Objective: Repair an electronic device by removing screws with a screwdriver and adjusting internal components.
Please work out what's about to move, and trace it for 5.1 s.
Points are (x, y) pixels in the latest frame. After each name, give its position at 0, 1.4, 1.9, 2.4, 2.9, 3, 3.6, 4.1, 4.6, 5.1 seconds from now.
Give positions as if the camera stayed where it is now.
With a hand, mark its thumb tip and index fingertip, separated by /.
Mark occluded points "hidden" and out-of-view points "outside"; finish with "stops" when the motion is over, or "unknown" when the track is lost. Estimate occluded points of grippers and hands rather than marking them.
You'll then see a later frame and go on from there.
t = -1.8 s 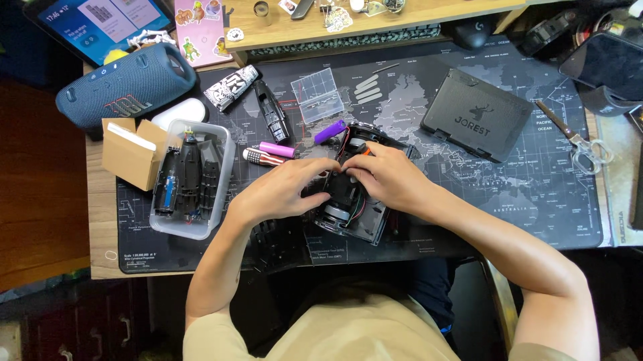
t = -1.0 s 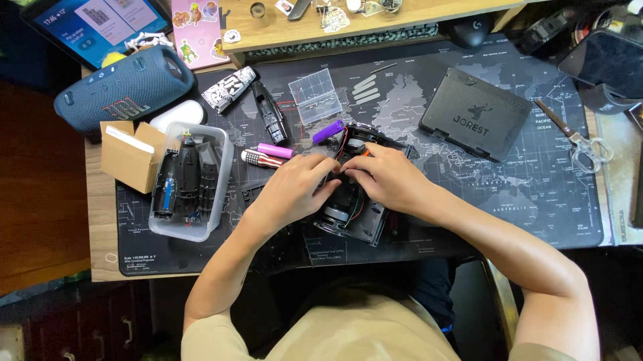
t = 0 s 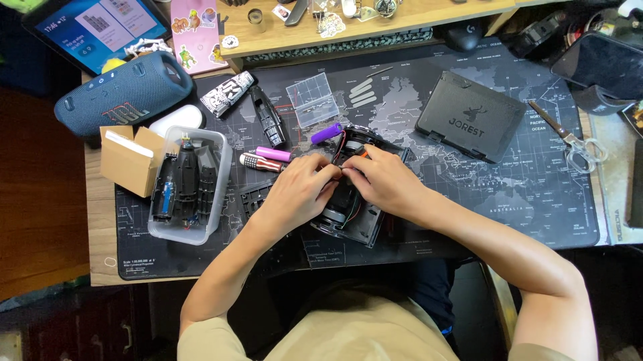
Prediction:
orange and black screwdriver: (364, 154) (366, 154) (369, 157) (374, 160) (386, 151) (430, 117) (468, 86) (482, 78) (492, 76) (505, 74)
small white square pad: hidden hidden hidden (341, 177) (357, 177) (382, 139) (451, 93) (448, 100) stops
left hand: (333, 183)/(333, 179) (337, 184)/(336, 181) (335, 191)/(333, 186) (340, 176)/(343, 175) (348, 177)/(349, 175) (350, 180)/(347, 175) (354, 182)/(349, 176) (351, 179)/(346, 174) (350, 177)/(347, 172) (344, 167)/(341, 165)
right hand: (350, 171)/(349, 168) (349, 165)/(348, 165) (355, 156)/(352, 156) (350, 175)/(344, 174) (363, 173)/(355, 170) (395, 140)/(388, 139) (460, 95)/(462, 101) (456, 96)/(457, 93) (451, 106)/(454, 98) (484, 67)/(472, 66)

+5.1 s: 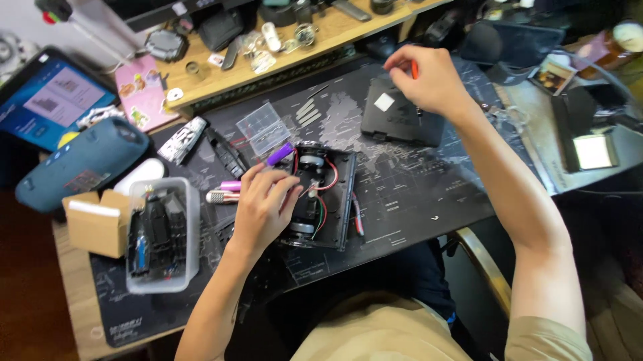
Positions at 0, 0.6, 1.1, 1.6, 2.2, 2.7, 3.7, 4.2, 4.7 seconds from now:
orange and black screwdriver: (415, 72) (340, 144) (336, 146) (333, 144) (342, 148) (340, 151) (347, 150) (352, 148) (339, 154)
left hand: (299, 183)/(296, 182) (304, 194)/(300, 167) (304, 196)/(296, 169) (309, 201)/(295, 168) (314, 202)/(296, 168) (313, 198)/(296, 170) (251, 173)/(263, 160) (293, 194)/(289, 175) (303, 191)/(298, 178)
right hand: (396, 71)/(387, 72) (329, 150)/(316, 141) (321, 150)/(316, 145) (323, 142)/(317, 130) (338, 153)/(341, 146) (333, 151)/(337, 149) (344, 149)/(341, 149) (341, 155)/(338, 159) (331, 153)/(334, 153)

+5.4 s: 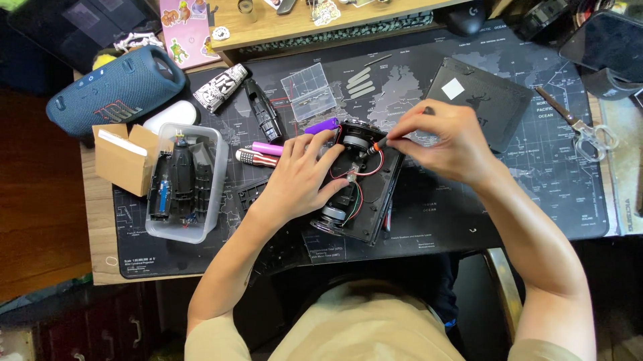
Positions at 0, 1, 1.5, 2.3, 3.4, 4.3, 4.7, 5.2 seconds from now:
open black speaker housing with wires: (358, 182) (356, 180) (356, 181) (353, 182) (356, 185) (356, 161) (350, 158) (349, 149)
orange and black screwdriver: (400, 130) (393, 130) (394, 130) (403, 128) (408, 133) (416, 112) (431, 102) (422, 108)
purple battery cell: (321, 126) (321, 126) (321, 126) (321, 126) (321, 126) (335, 97) (332, 95) (367, 90)
left hand: (345, 181)/(340, 148) (353, 168)/(337, 148) (356, 168)/(337, 148) (341, 154)/(336, 148) (322, 192)/(320, 181) (327, 169)/(317, 138) (322, 166)/(320, 137) (331, 178)/(319, 144)
right hand: (392, 140)/(390, 138) (385, 130)/(378, 130) (384, 127)/(377, 127) (389, 126)/(382, 127) (410, 129)/(399, 124) (425, 108)/(430, 82) (451, 84)/(448, 59) (444, 83)/(430, 66)

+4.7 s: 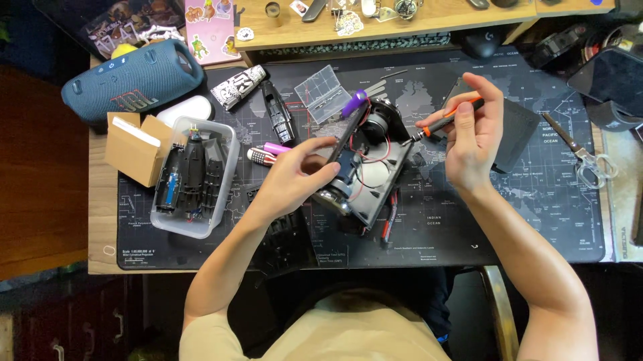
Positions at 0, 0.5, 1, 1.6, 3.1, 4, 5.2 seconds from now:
orange and black screwdriver: (448, 118) (437, 123) (442, 123) (434, 131) (419, 95) (410, 97) (416, 90)
purple battery cell: (354, 102) (391, 101) (396, 103) (396, 114) (390, 109) (387, 118) (398, 116)
left hand: (337, 171)/(335, 143) (345, 183)/(338, 149) (343, 216)/(341, 150) (323, 152)/(329, 143) (328, 164)/(326, 132) (332, 161)/(328, 134) (327, 154)/(327, 131)
right hand: (470, 102)/(469, 78) (462, 101)/(449, 83) (465, 104)/(454, 88) (414, 138)/(456, 109) (412, 90)/(428, 72) (407, 77)/(410, 68) (409, 80)/(422, 67)

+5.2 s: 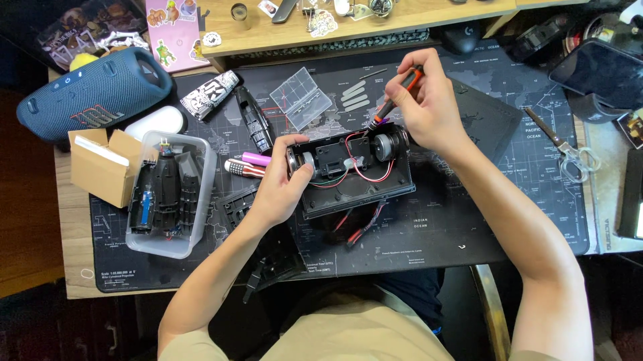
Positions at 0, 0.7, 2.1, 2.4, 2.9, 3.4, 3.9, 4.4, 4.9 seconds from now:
open black speaker housing with wires: (352, 170) (353, 178) (353, 179) (349, 182) (354, 181) (364, 184) (366, 171) (350, 179) (350, 179)
orange and black screwdriver: (397, 96) (381, 117) (447, 149) (447, 145) (445, 133) (474, 111) (420, 139) (442, 126) (458, 103)
purple battery cell: (380, 121) hidden (377, 135) stops
left hand: (308, 166)/(307, 142) (310, 168)/(312, 144) (316, 169)/(311, 143) (314, 160)/(311, 136) (313, 154)/(311, 132) (324, 169)/(324, 144) (329, 147)/(330, 133) (327, 128)/(335, 129) (361, 118)/(359, 114)
right hand: (388, 85)/(401, 72) (371, 99)/(373, 91) (450, 150)/(480, 134) (444, 162)/(472, 139) (454, 136)/(477, 116) (479, 96)/(500, 83) (419, 142)/(443, 121) (440, 118)/(454, 109) (463, 95)/(479, 83)

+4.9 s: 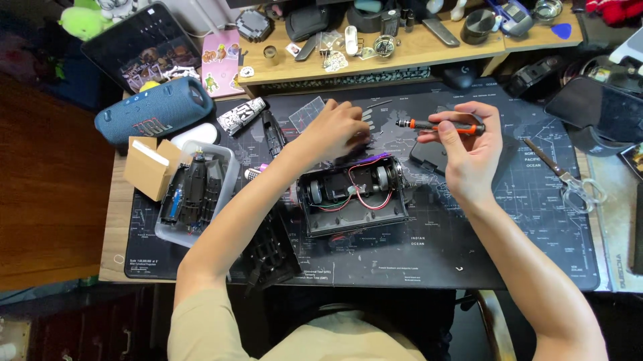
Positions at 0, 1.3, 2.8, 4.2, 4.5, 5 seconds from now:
orange and black screwdriver: (442, 126) (422, 108) (325, 101) (351, 138) (386, 171) (391, 197)
left hand: (364, 142)/(363, 138) (307, 134)/(311, 124) (310, 124)/(310, 123) (317, 157)/(317, 161) (328, 202)/(325, 167) (331, 213)/(336, 166)
right hand: (446, 120)/(461, 109) (412, 120)/(396, 122) (324, 126)/(323, 125) (353, 135)/(355, 86) (371, 177)/(383, 141) (407, 215)/(386, 200)

